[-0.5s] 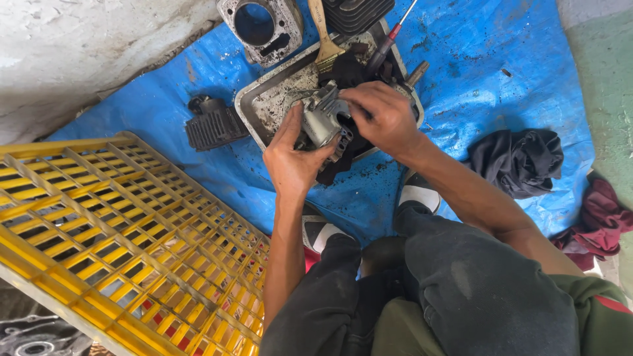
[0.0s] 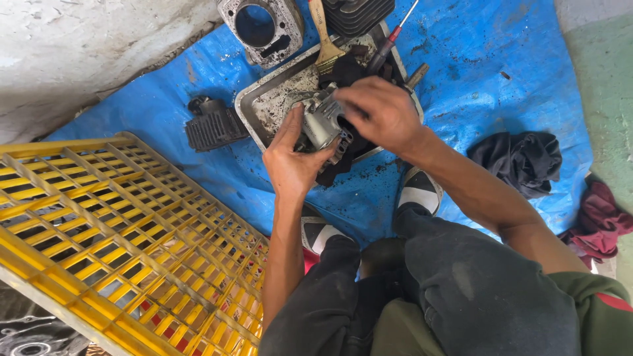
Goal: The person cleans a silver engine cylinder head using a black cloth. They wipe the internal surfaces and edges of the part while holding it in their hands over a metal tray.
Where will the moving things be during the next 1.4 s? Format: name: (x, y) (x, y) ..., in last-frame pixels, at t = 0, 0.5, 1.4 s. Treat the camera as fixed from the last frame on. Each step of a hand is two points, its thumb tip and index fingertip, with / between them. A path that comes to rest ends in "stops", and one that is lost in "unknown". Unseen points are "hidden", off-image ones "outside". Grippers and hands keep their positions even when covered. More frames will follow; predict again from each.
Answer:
small dark gray cloth scrap: (333, 104) (323, 111) (358, 96)
left hand: (335, 142)/(297, 102) (334, 143)/(296, 103) (320, 162)/(288, 121)
right hand: (345, 107)/(337, 92) (345, 123)/(324, 111) (359, 98)/(357, 85)

